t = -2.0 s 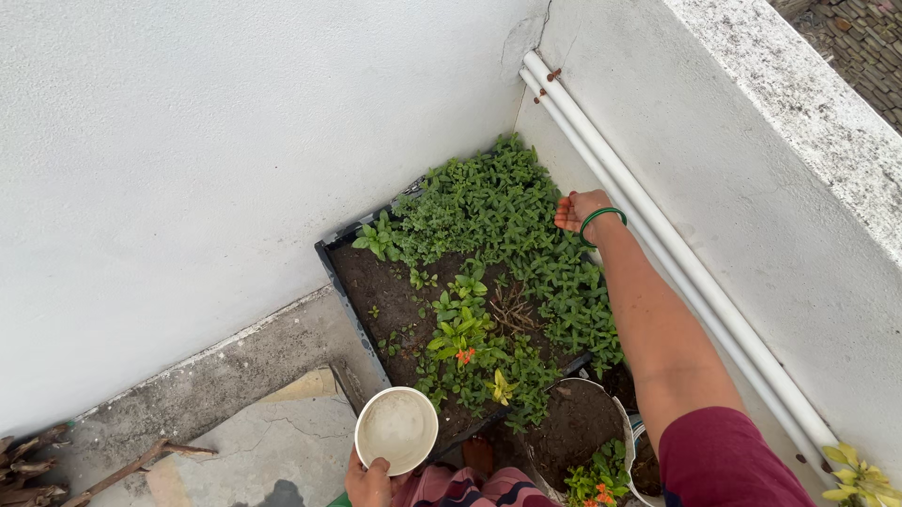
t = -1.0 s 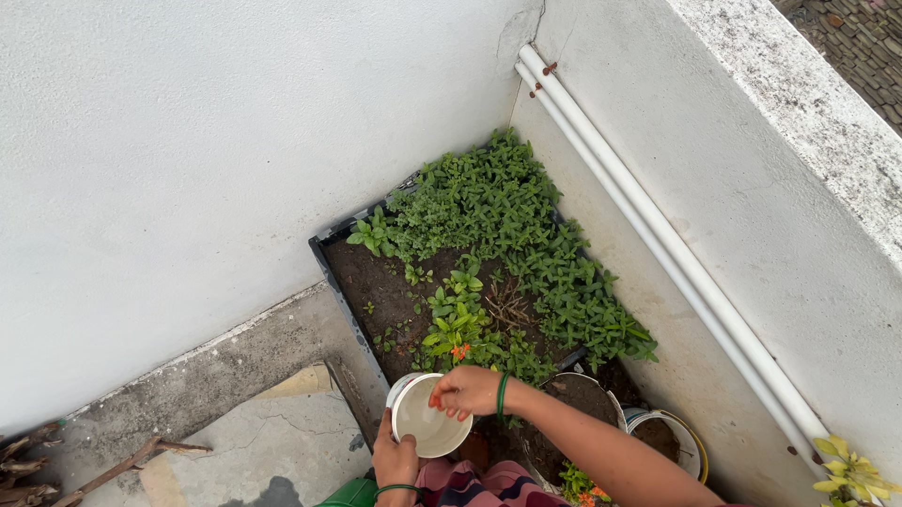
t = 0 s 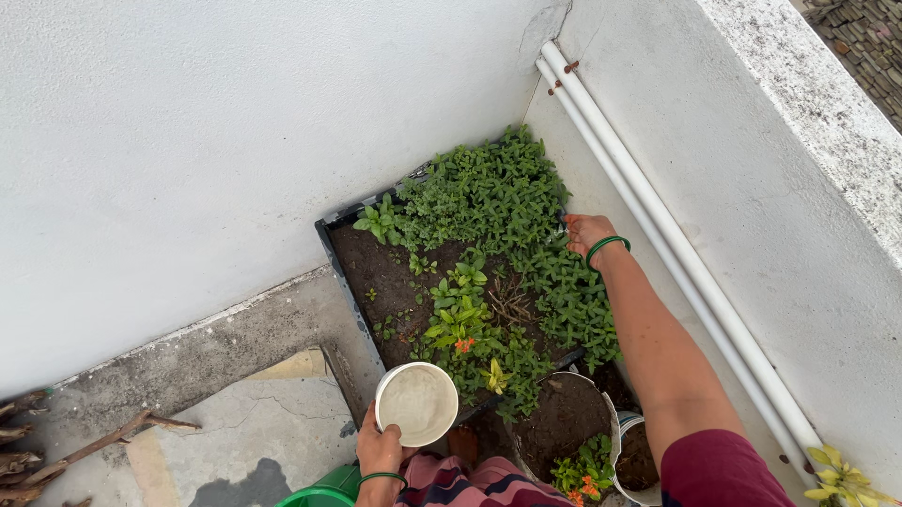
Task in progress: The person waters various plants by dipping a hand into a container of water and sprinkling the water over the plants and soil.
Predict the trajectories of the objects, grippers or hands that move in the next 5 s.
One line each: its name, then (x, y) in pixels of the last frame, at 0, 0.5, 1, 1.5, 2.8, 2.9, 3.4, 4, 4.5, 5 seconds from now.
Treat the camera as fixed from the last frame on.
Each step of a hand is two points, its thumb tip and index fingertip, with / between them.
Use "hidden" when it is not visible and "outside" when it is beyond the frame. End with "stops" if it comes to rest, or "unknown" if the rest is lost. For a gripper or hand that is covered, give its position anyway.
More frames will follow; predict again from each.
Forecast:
small white plastic tub: (417, 404) (404, 402) (457, 398) (440, 395) (416, 407) (417, 408) (435, 408) (442, 409) (409, 404) (413, 408)
left hand: (394, 431)/(376, 400) (385, 433)/(368, 401) (427, 412)/(414, 380) (412, 417)/(399, 380) (396, 438)/(385, 401) (397, 439)/(386, 402) (411, 432)/(398, 395) (420, 431)/(408, 395) (392, 437)/(383, 405) (394, 441)/(383, 410)
right hand: (569, 220)/(560, 220) (565, 241)/(557, 237) (446, 371)/(439, 375) (561, 246)/(563, 260) (617, 246)/(607, 267) (627, 243)/(614, 263) (471, 379)/(457, 373) (433, 374)/(445, 390) (549, 311)/(555, 324) (648, 285)/(649, 296)

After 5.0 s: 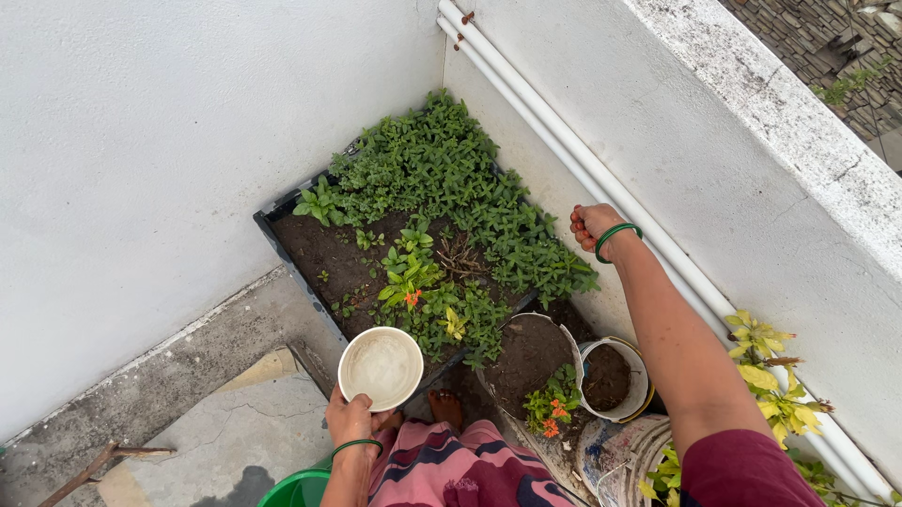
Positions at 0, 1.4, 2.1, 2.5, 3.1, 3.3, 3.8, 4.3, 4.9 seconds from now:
small white plastic tub: (381, 369) (363, 382) (364, 372) (372, 370) (441, 364) (414, 362) (364, 365) (359, 370) (351, 377)
left hand: (366, 401)/(353, 378) (350, 415)/(335, 389) (353, 404)/(337, 379) (356, 400)/(342, 377) (416, 385)/(405, 353) (394, 385)/(390, 355) (350, 397)/(339, 367) (346, 403)/(332, 374) (341, 410)/(325, 383)
right hand: (577, 212)/(579, 220) (497, 154)/(499, 166) (508, 143)/(497, 151) (439, 226)/(430, 227) (427, 351)/(428, 357) (416, 328)/(413, 340) (472, 217)/(471, 222) (498, 220)/(498, 228) (417, 323)/(418, 327)

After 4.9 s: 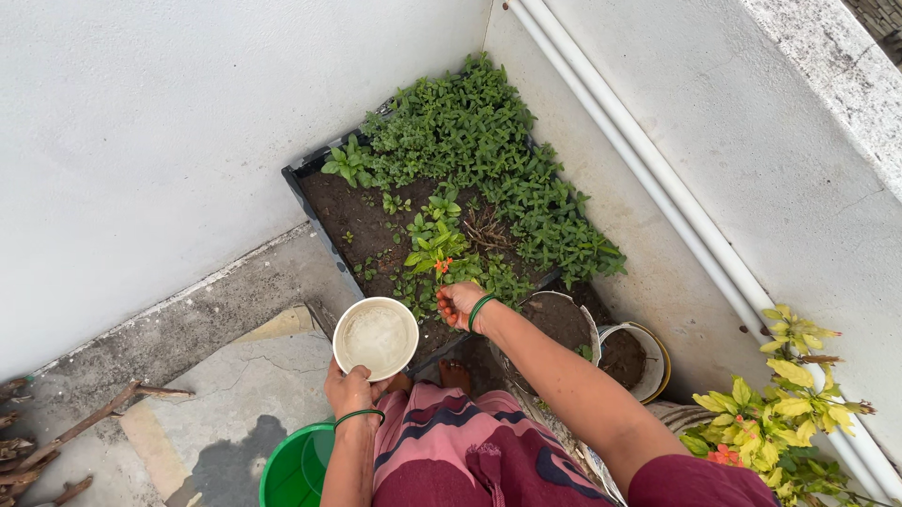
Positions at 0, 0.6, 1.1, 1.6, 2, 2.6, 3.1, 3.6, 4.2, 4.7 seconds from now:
right hand: (440, 292)/(441, 296) (594, 219)/(594, 223) (604, 211)/(601, 217) (598, 210)/(594, 216) (597, 213)/(594, 220) (598, 216)/(594, 223) (597, 218)/(594, 224) (596, 219)/(592, 227) (592, 229)/(589, 235) (583, 237)/(580, 244)

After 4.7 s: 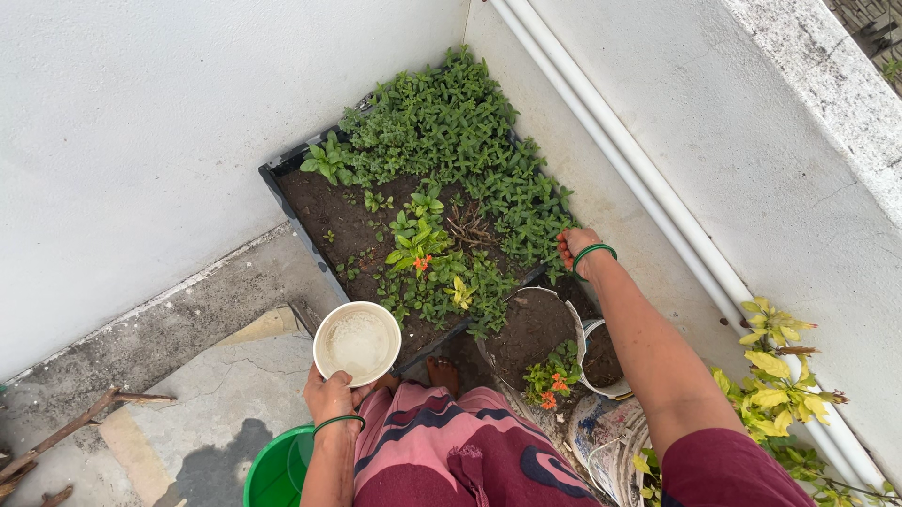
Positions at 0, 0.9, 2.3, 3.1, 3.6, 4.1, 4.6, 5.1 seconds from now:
small white plastic tub: (357, 344) (358, 341) (391, 341) (419, 311) (442, 303) (479, 316) (469, 301) (449, 290)
left hand: (346, 376)/(329, 349) (347, 374)/(332, 346) (365, 362)/(358, 328) (425, 298)/(435, 296) (462, 290)/(461, 295) outside (471, 292)/(478, 293) (438, 258)/(446, 261)
right hand: (566, 233)/(562, 240) (530, 218)/(526, 223) (424, 349)/(414, 336) (443, 333)/(438, 321) (459, 325)/(454, 318) (493, 344)/(493, 335) (486, 324)/(484, 316) (471, 311)/(467, 306)

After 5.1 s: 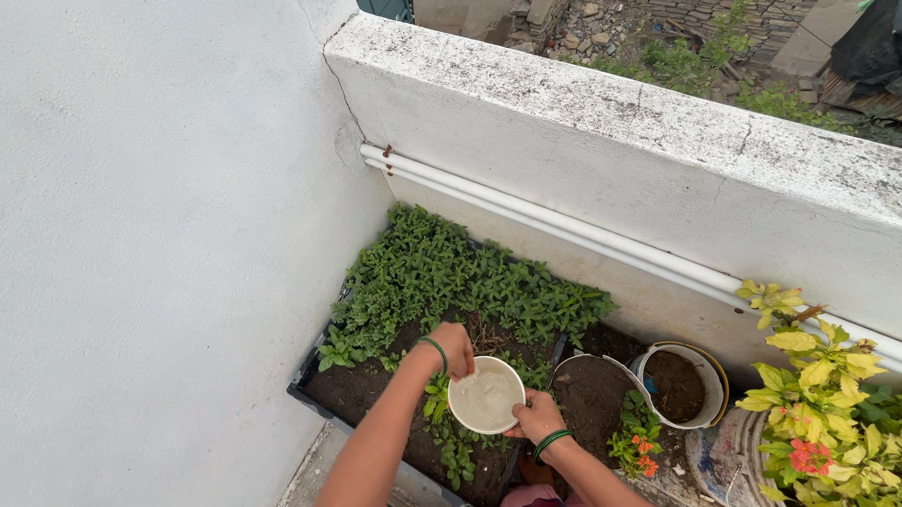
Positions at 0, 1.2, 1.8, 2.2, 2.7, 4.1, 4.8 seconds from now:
small white plastic tub: (486, 394) (474, 390) (497, 389) (499, 386) (475, 374) (481, 376) (489, 376)
left hand: (460, 374)/(467, 372) (505, 394)/(507, 401) (382, 216)/(387, 210) (422, 307)/(432, 303) (476, 357)/(481, 357) (455, 329)/(464, 323) (454, 331)/(467, 328)
right hand: (514, 405)/(510, 399) (503, 399)/(494, 399) (523, 403)/(524, 394) (526, 401)/(529, 389) (501, 385)/(495, 377) (506, 387)/(504, 384) (514, 390)/(514, 383)

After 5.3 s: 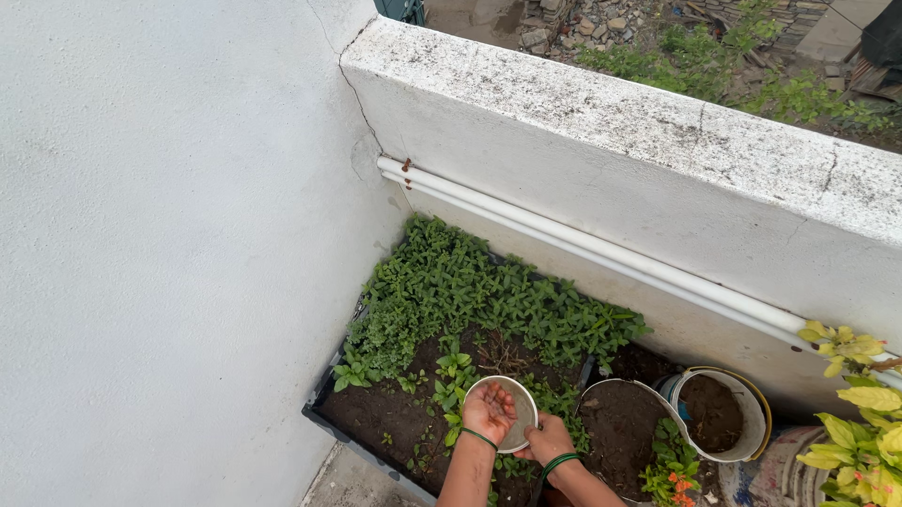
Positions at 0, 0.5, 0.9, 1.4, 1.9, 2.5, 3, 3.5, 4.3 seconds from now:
small white plastic tub: (500, 414) (513, 419) (515, 426) (494, 442) (521, 436) (591, 430) (527, 444) (563, 419) (563, 433)
left hand: (485, 381)/(498, 382) (385, 252)/(395, 268) (387, 318)/(400, 327) (509, 467)/(507, 439) (540, 400)/(544, 393) (474, 280)/(481, 266) (524, 455)/(531, 438) (558, 326)/(566, 321) (496, 380)/(506, 373)
right hand: (527, 427)/(521, 423) (541, 435)/(539, 426) (542, 443)/(542, 429) (527, 453)/(524, 439) (550, 454)/(545, 443) (616, 458)/(608, 449) (563, 462)/(550, 448) (591, 442)/(584, 428) (593, 452)/(583, 435)

